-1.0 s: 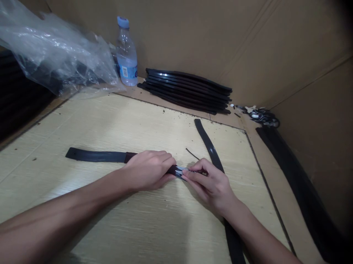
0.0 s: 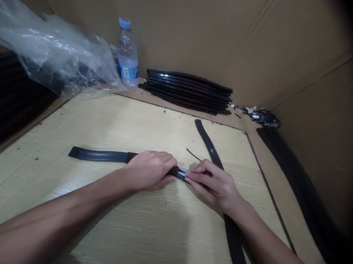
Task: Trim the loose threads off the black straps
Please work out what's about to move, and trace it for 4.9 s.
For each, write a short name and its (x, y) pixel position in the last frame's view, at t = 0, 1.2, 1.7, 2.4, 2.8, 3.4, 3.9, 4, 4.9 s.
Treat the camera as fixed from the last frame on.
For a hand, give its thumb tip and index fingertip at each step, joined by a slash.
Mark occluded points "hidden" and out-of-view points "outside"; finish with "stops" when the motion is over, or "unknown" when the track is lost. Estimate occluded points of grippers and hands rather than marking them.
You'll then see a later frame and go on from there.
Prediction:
right hand: (193, 182)/(186, 177) (193, 184)/(186, 178) (193, 184)/(186, 179) (190, 183)/(188, 187) (188, 182)/(185, 185) (191, 182)/(187, 182) (191, 181)/(187, 181) (191, 181)/(187, 181) (189, 181)/(186, 184)

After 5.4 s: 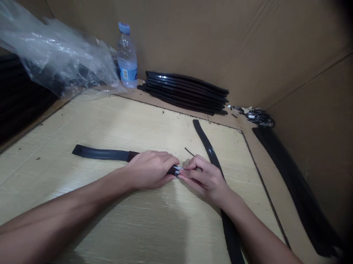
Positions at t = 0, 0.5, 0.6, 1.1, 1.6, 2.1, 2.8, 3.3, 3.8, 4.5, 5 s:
small thread snips: (188, 170) (192, 176) (192, 177) (193, 175) (190, 173) (187, 171) (183, 173) (187, 170) (184, 171) (186, 171) (183, 172)
right hand: (185, 178)/(181, 178) (193, 181)/(186, 174) (194, 181)/(187, 174) (196, 181)/(189, 174) (194, 181)/(186, 168) (192, 179)/(182, 164) (186, 178)/(178, 164) (192, 178)/(182, 162) (188, 179)/(178, 162) (190, 179)/(180, 163) (187, 180)/(176, 164)

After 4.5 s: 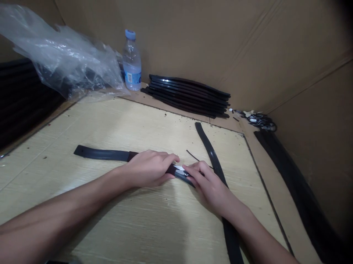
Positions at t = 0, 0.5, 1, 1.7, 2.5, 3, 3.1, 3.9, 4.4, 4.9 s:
black strap with a sleeved middle: (136, 158) (136, 159) (137, 159) (136, 159) (138, 159) (139, 160) (142, 161) (176, 164) (186, 148) (188, 150)
small thread snips: (187, 173) (184, 174) (185, 173) (201, 165) (214, 160) (215, 158) (216, 158) (222, 162) (221, 156) hidden
left hand: (173, 175)/(177, 162) (174, 176)/(177, 164) (174, 175)/(177, 162) (176, 177)/(179, 164) (173, 177)/(176, 164) (174, 176)/(176, 171) (176, 177)/(178, 172) (180, 172)/(187, 159) (156, 146)/(157, 139) (160, 152)/(161, 143)
right hand: (191, 181)/(182, 165) (188, 182)/(178, 166) (188, 180)/(178, 164) (205, 170)/(196, 159) (212, 161)/(211, 158) (215, 160)/(215, 158) (216, 160)/(216, 158) (205, 179)/(198, 169) (226, 174)/(219, 163) (218, 165)/(213, 154)

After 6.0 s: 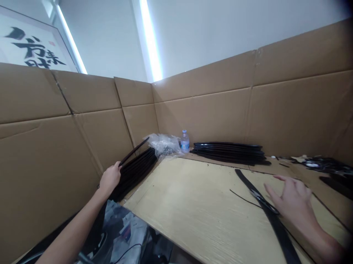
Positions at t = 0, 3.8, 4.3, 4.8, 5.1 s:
small thread snips: (265, 203) (265, 203) (265, 201) (279, 202) (291, 205)
left hand: (121, 167)/(122, 165) outside (227, 203)/(230, 199) (221, 195)/(223, 191) (222, 199)/(225, 195)
right hand: (267, 184)/(273, 177) outside (267, 205)/(268, 200) (281, 204)/(282, 205) (295, 210)/(298, 212)

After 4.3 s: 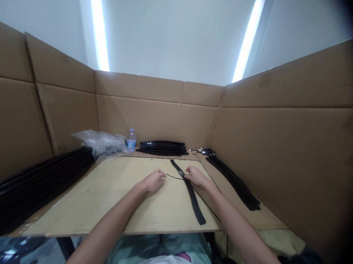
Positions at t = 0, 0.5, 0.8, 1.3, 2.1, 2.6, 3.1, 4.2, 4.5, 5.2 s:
small thread snips: (185, 175) (191, 174) (195, 175) (195, 176) stops
flat black strap: (190, 188) (190, 188) (190, 188) (189, 188) (200, 171) (190, 200) (185, 204) (183, 213) stops
thin black cord: (203, 199) (203, 199) (203, 199) (178, 179) (160, 208) (147, 217) (163, 228) stops
left hand: (164, 182)/(166, 179) (161, 179)/(162, 176) (161, 181)/(163, 179) (172, 180)/(173, 178) (128, 170)/(128, 169) (132, 176)/(130, 172) (159, 196)/(164, 197) (163, 206)/(169, 206) (164, 209)/(170, 209) (165, 209)/(169, 210)
right hand: (186, 176)/(186, 173) (191, 174)/(192, 175) (197, 176)/(198, 177) (185, 179)/(181, 178) (194, 172)/(192, 171) (185, 202)/(183, 193) (179, 205)/(181, 205) (173, 213)/(170, 209) (173, 213)/(172, 210) (173, 212)/(174, 215)

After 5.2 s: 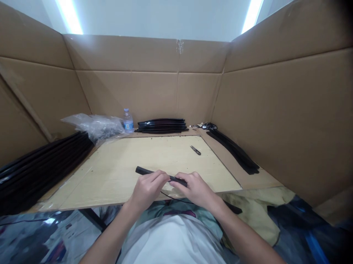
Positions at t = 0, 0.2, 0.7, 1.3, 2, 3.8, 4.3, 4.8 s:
flat black strap: (185, 184) (185, 184) (185, 182) (186, 184) (193, 173) hidden (187, 179) (184, 184)
thin black cord: (168, 197) (168, 196) (170, 197) (169, 197) (162, 196) hidden (172, 179) (173, 194)
right hand: (173, 183)/(175, 185) (174, 182)/(176, 186) (174, 180)/(177, 184) (173, 183)/(175, 184) (184, 171)/(188, 177) unknown

